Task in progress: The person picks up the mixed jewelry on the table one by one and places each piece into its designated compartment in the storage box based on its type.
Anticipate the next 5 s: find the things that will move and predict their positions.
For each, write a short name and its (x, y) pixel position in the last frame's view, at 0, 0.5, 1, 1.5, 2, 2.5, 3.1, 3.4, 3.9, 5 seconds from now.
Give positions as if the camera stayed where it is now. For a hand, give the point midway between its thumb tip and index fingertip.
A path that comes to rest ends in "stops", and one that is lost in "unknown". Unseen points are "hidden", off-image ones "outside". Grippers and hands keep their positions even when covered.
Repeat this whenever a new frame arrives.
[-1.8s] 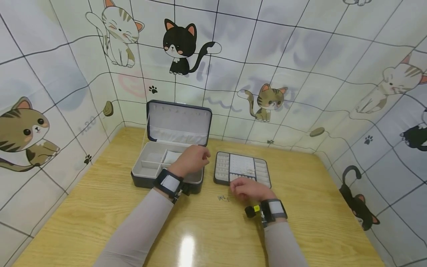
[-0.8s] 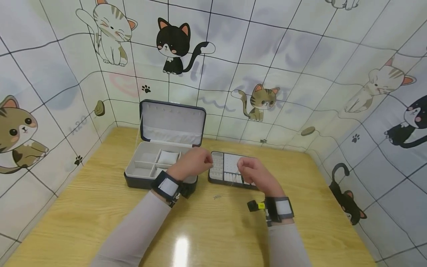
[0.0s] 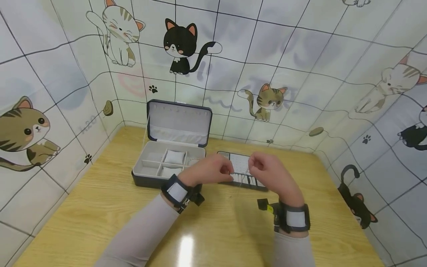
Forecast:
thin chain necklace: (241, 182) (239, 185) (237, 188) (234, 185) (235, 176) (232, 165) (227, 159) (217, 151) (205, 146) (200, 144)
left hand: (236, 177) (242, 179) (243, 183) (239, 176) (235, 168) (234, 159) (227, 149) (218, 144) (204, 137) (201, 136)
right hand: (254, 170) (253, 172) (248, 173) (250, 172) (246, 173) (236, 171) (232, 168) (218, 155) (206, 142) (205, 146)

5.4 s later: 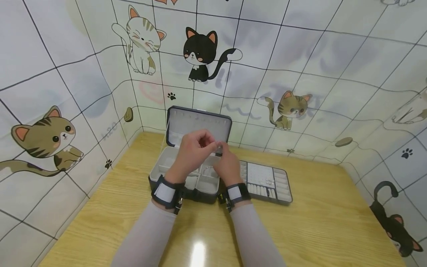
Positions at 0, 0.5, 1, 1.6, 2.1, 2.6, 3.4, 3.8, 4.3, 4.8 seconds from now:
thin chain necklace: (217, 154) (216, 149) (218, 137) (223, 125) (225, 123) (221, 125) (221, 129) (218, 131) stops
left hand: (219, 145) (216, 140) (219, 123) (227, 108) (230, 105) (226, 109) (224, 113) (220, 117) (218, 119) (222, 120)

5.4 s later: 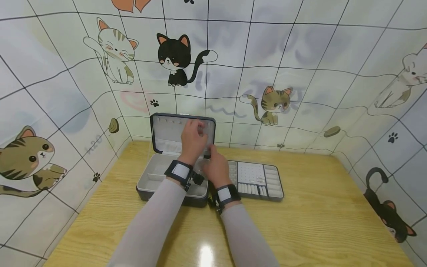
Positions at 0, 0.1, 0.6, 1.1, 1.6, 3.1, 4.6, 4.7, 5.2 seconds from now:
left hand: (206, 130) (205, 132) (193, 139) (215, 166) (217, 169) (237, 183) (232, 186) (232, 186) (230, 183)
right hand: (210, 156) (210, 156) (210, 155) (210, 152) (219, 160) (281, 168) (281, 180) stops

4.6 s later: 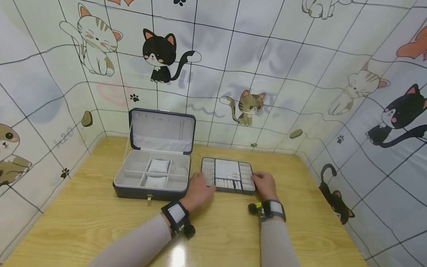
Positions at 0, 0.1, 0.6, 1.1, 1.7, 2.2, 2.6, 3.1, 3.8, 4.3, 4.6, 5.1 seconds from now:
gray divided jewelry tray: (228, 175) (228, 175) (229, 174) (231, 171) (233, 167) (231, 167) (229, 167) (221, 163) (211, 161) (205, 164) (201, 164) (193, 165)
left hand: (211, 181) (211, 181) (210, 179) (211, 176) (211, 168) (207, 164) (204, 163) (194, 158) (184, 155) (177, 161) (174, 161) (164, 161)
right hand: (255, 175) (255, 175) (255, 175) (259, 172) (261, 168) (259, 168) (259, 167) (253, 165) (245, 163) (239, 164) (236, 164) (227, 165)

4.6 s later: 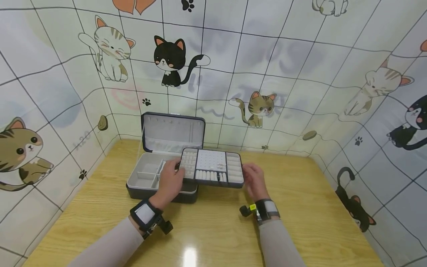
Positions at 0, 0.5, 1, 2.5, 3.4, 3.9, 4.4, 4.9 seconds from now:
gray divided jewelry tray: (211, 166) (202, 167) (194, 169) (178, 168) (175, 168) (171, 165) (169, 166) (168, 167)
left hand: (183, 163) (174, 163) (166, 165) (148, 162) (144, 163) (141, 161) stops
right hand: (245, 167) (237, 168) (230, 169) (212, 172) (210, 175) (205, 176) (202, 178) (201, 180)

